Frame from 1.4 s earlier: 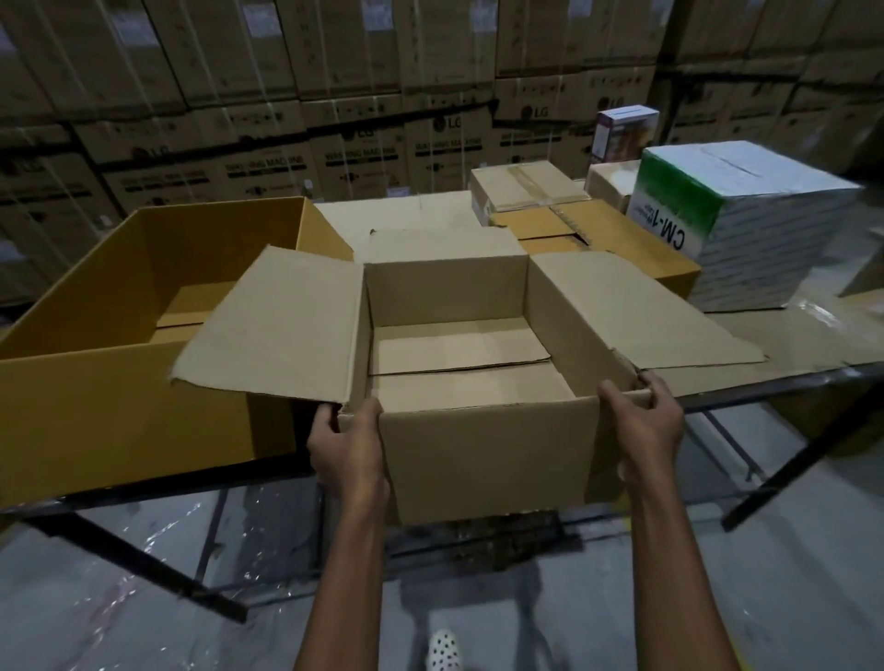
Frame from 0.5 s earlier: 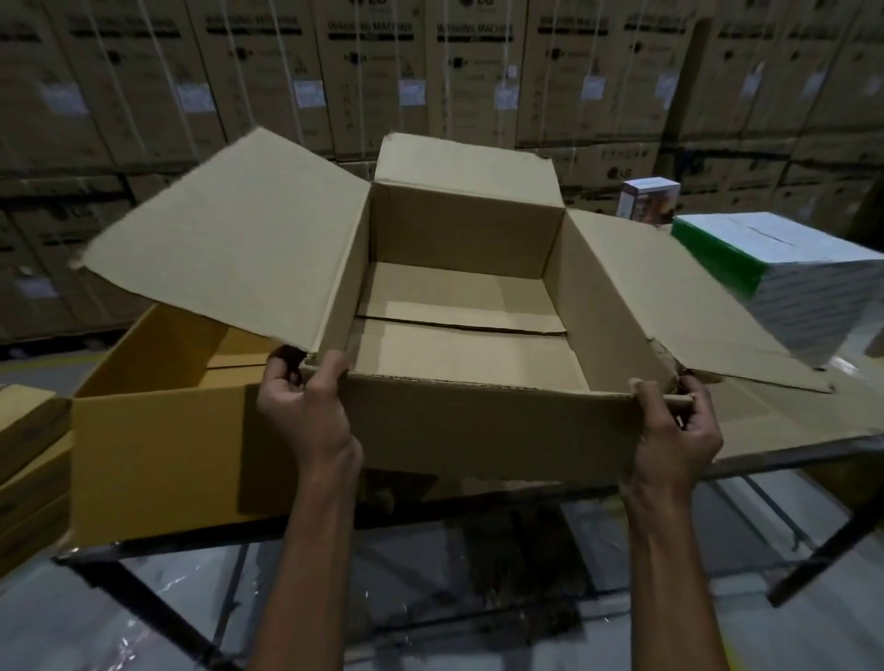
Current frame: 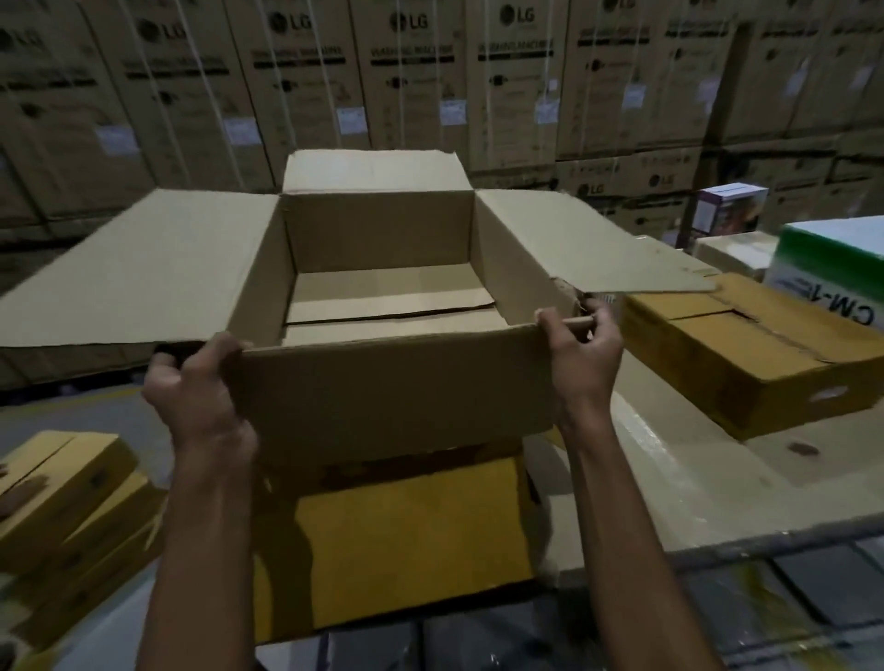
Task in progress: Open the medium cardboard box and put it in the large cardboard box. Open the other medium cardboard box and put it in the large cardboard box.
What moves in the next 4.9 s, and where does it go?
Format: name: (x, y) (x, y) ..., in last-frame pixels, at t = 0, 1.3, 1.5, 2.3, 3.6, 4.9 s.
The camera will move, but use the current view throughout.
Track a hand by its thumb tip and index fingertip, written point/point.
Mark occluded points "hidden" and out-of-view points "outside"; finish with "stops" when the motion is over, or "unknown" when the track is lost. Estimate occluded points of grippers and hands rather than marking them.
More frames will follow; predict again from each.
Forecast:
medium tan cardboard box with worn flaps: (394, 315) (341, 381) (345, 383) (358, 382) (778, 236) (778, 236)
medium orange Eveready cardboard box with printed tape: (753, 346) (753, 346) (753, 346) (753, 346) (753, 346) (719, 364)
left hand: (241, 334)/(207, 341) (402, 542)/(378, 440) (363, 508)/(377, 457) (285, 399)/(256, 400) (756, 431)/(741, 426) (758, 358)/(716, 359)
right hand: (542, 305)/(567, 296) (453, 429)/(467, 401) (444, 423)/(454, 401) (503, 368)/(486, 359) (814, 393)/(774, 389) (879, 340)/outside

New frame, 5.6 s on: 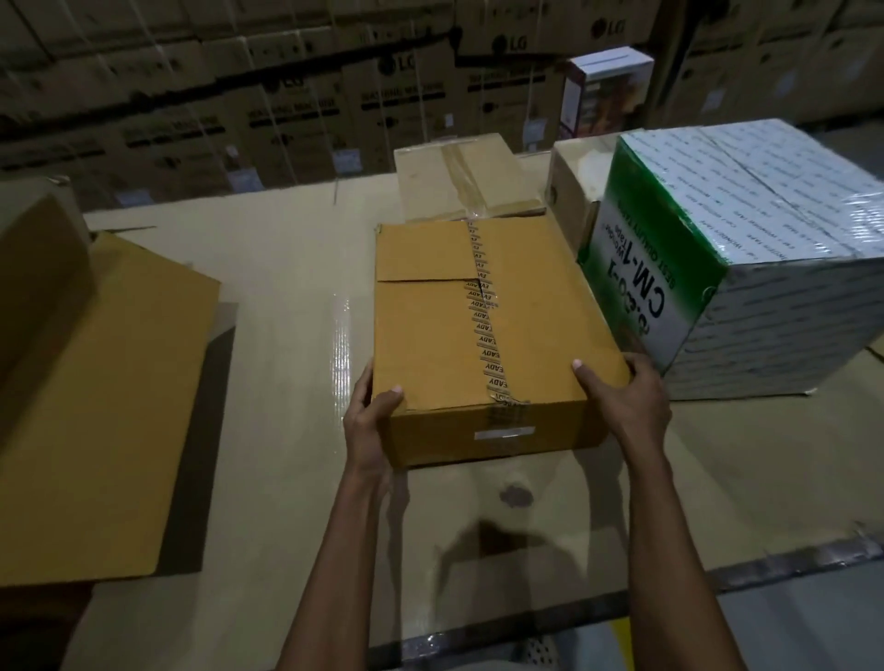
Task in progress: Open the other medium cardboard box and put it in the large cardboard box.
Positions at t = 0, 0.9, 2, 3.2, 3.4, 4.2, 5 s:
medium orange Eveready cardboard box with printed tape: (490, 336) (375, 314) (441, 294) (451, 290) (463, 289) (456, 295) (407, 354)
left hand: (411, 387)/(383, 361) (332, 304)/(293, 241) (329, 458)/(341, 464) (381, 437)/(411, 444) (420, 417)/(446, 452) (392, 400)/(353, 435) (405, 423)/(348, 389)
right hand: (575, 362)/(613, 357) (460, 402)/(468, 429) (318, 369)/(329, 314) (360, 361)/(375, 300) (391, 338)/(433, 273) (539, 314)/(590, 294) (415, 415)/(436, 373)

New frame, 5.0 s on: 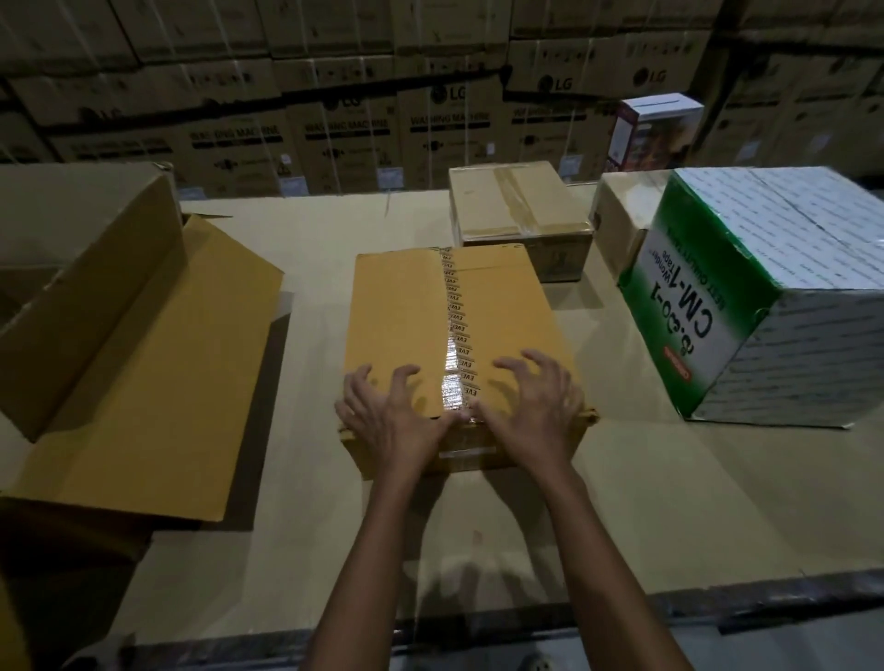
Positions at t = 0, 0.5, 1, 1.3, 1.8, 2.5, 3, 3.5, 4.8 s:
medium orange Eveready cardboard box with printed tape: (460, 350) (462, 354) (459, 357) (462, 358) (460, 356) (458, 360) (467, 366) (459, 388) (447, 365)
left hand: (467, 406)/(416, 370) (399, 359)/(385, 359) (262, 457)/(262, 461) (365, 402)/(360, 410) (413, 408)/(410, 400) (417, 388)/(422, 371) (366, 308)/(389, 289) (332, 419)/(355, 411) (421, 309)/(408, 279)
right hand: (477, 400)/(498, 363) (484, 420)/(489, 398) (464, 418)/(482, 403) (452, 416)/(476, 384) (480, 382)/(487, 369) (581, 387)/(593, 375) (580, 354)/(595, 332) (637, 375)/(583, 384) (486, 283)/(493, 274)

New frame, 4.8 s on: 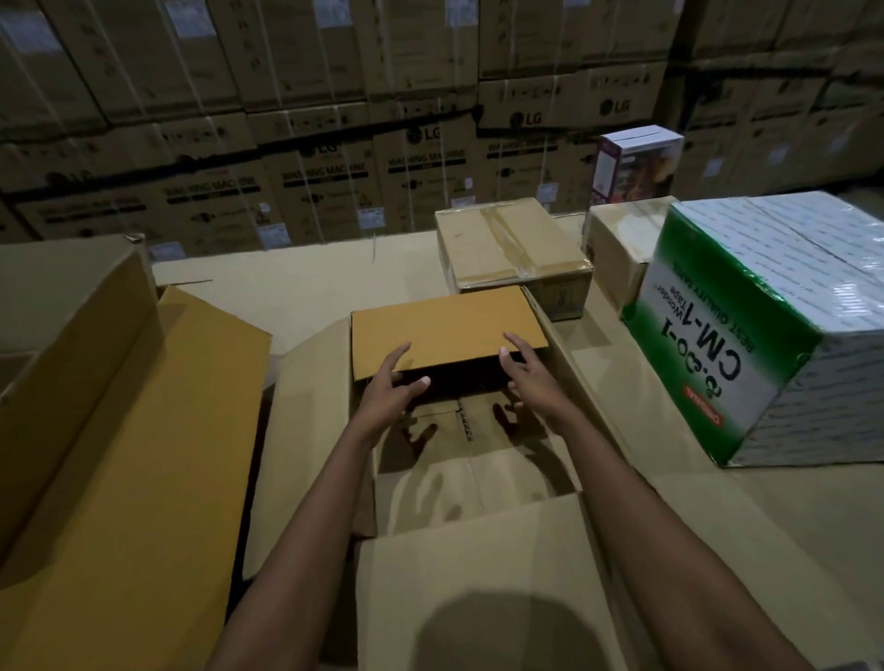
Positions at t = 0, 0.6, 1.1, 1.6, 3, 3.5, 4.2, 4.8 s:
medium orange Eveready cardboard box with printed tape: (463, 436) (440, 389) (443, 408) (464, 430) (448, 452) (232, 400) outside outside
left hand: (429, 376)/(410, 342) (392, 307)/(378, 278) (387, 356)/(370, 337) (385, 476)/(351, 460) (266, 490)/(255, 479) outside unknown
right hand: (498, 344)/(503, 331) (449, 266)/(463, 235) (458, 321)/(463, 301) (564, 426)/(571, 403) (615, 488)/(622, 499) (450, 491)/(453, 528) unknown

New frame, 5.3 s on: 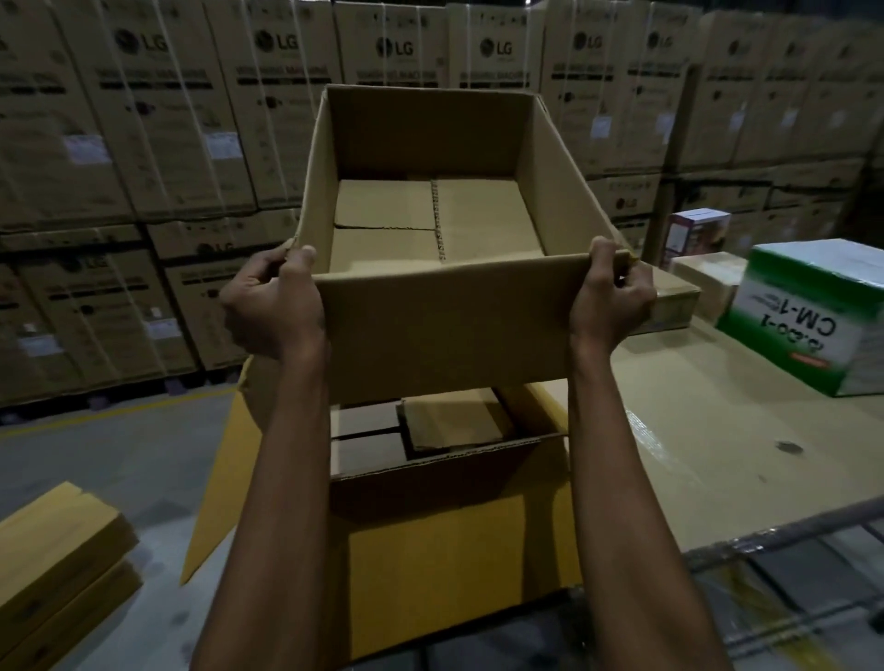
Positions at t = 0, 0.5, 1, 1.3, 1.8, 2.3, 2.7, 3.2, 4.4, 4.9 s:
medium tan cardboard box with worn flaps: (394, 422) (394, 422) (394, 422) (394, 422) (394, 422) (394, 422) (377, 404) (379, 402) (393, 403) (400, 400)
medium orange Eveready cardboard box with printed tape: (439, 249) (589, 263) (655, 366) (649, 427) (677, 412) stops
left hand: (303, 247)/(291, 237) (514, 255)/(503, 250) (622, 364)/(617, 360) (621, 421)/(615, 420) (578, 345)/(574, 346) (497, 332)/(481, 355) (409, 454)/(387, 407) (379, 404)/(382, 389) (266, 380)/(250, 354) (233, 388)/(231, 359)
right hand: (603, 238)/(598, 258) (784, 253)/(767, 270) (819, 363)/(811, 374) (783, 432)/(796, 424) (583, 348)/(584, 330) (491, 337)/(487, 330) (420, 422)/(413, 394) (426, 439)/(401, 422) (527, 353)/(542, 333) (534, 341)/(547, 336)

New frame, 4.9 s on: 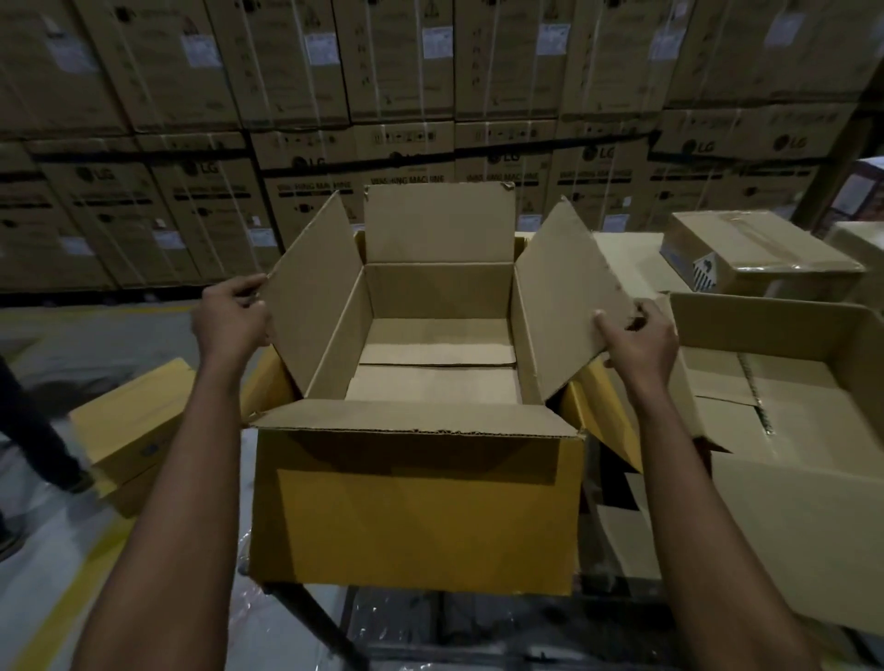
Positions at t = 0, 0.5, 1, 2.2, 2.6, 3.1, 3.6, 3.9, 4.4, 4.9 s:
medium orange Eveready cardboard box with printed tape: (771, 415) (771, 415) (771, 415) (771, 415) (771, 415) (771, 415) (771, 415) (771, 415) (771, 415) (778, 436)
left hand: (259, 310)/(261, 279) (276, 297)/(280, 277) (290, 299)/(279, 280) (316, 319)/(291, 318) (264, 313)/(265, 308) (296, 327)/(282, 324) (375, 301)/(341, 274) (445, 307)/(421, 279) (758, 423)/(759, 398) (772, 491)/(747, 433)
right hand: (597, 309)/(617, 305) (575, 305)/(593, 290) (559, 298)/(581, 273) (538, 331)/(547, 309) (581, 341)/(567, 309) (565, 333)/(558, 296) (568, 313)/(573, 281) (586, 315)/(595, 284) (752, 390)/(770, 361) outside

